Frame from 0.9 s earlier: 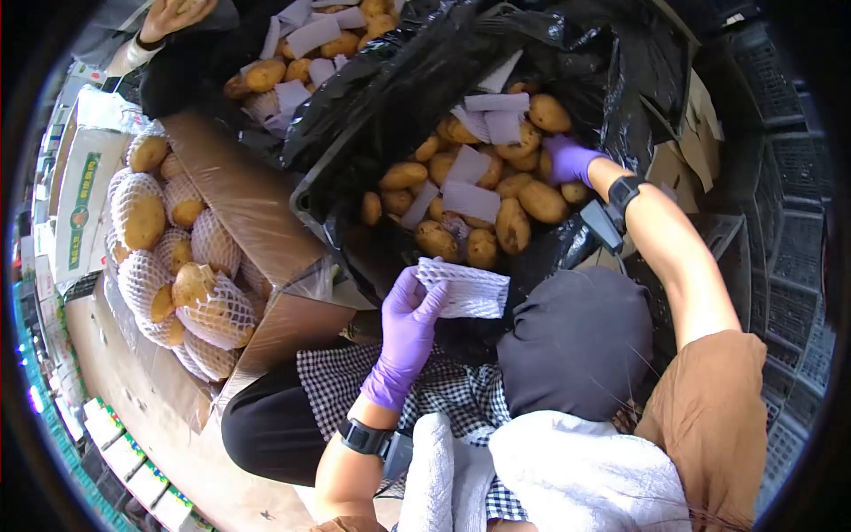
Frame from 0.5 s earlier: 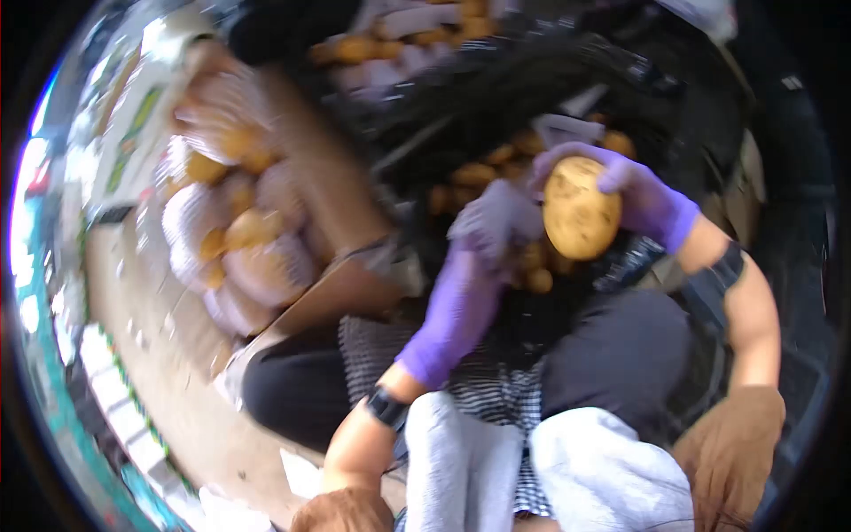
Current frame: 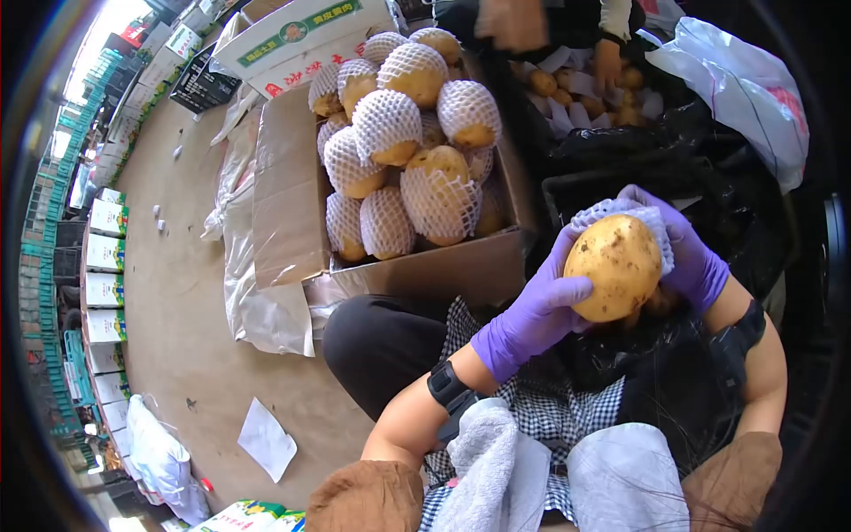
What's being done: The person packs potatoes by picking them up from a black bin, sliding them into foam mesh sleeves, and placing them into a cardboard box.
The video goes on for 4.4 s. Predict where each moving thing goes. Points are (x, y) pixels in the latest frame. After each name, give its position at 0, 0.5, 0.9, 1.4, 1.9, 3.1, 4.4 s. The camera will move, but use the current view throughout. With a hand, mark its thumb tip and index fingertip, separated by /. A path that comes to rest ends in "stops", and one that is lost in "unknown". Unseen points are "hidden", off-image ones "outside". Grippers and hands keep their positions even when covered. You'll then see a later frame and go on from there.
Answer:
large yellow potato: (613, 266) (519, 241) (504, 215) (411, 281) (450, 312) (482, 197) (481, 203)
white foam mesh sleeve: (632, 219) (519, 232) (504, 215) (411, 281) (450, 312) (481, 205) (481, 203)
potato in white mesh sleeve: (468, 114) (468, 114) (468, 114) (468, 114) (468, 114) (468, 114) (433, 102)
left hand: (590, 277)/(597, 217) (531, 279)/(483, 221) (469, 186)/(470, 166) (468, 183)/(467, 169) (467, 194)/(459, 171) (452, 175)/(451, 154) (255, 213)/(258, 215)
right hand: (621, 234)/(611, 216) (522, 210)/(523, 188) (519, 156)/(523, 148) (428, 238)/(452, 203) (461, 301)/(469, 271) (486, 160)/(509, 122) (421, 116)/(440, 82)

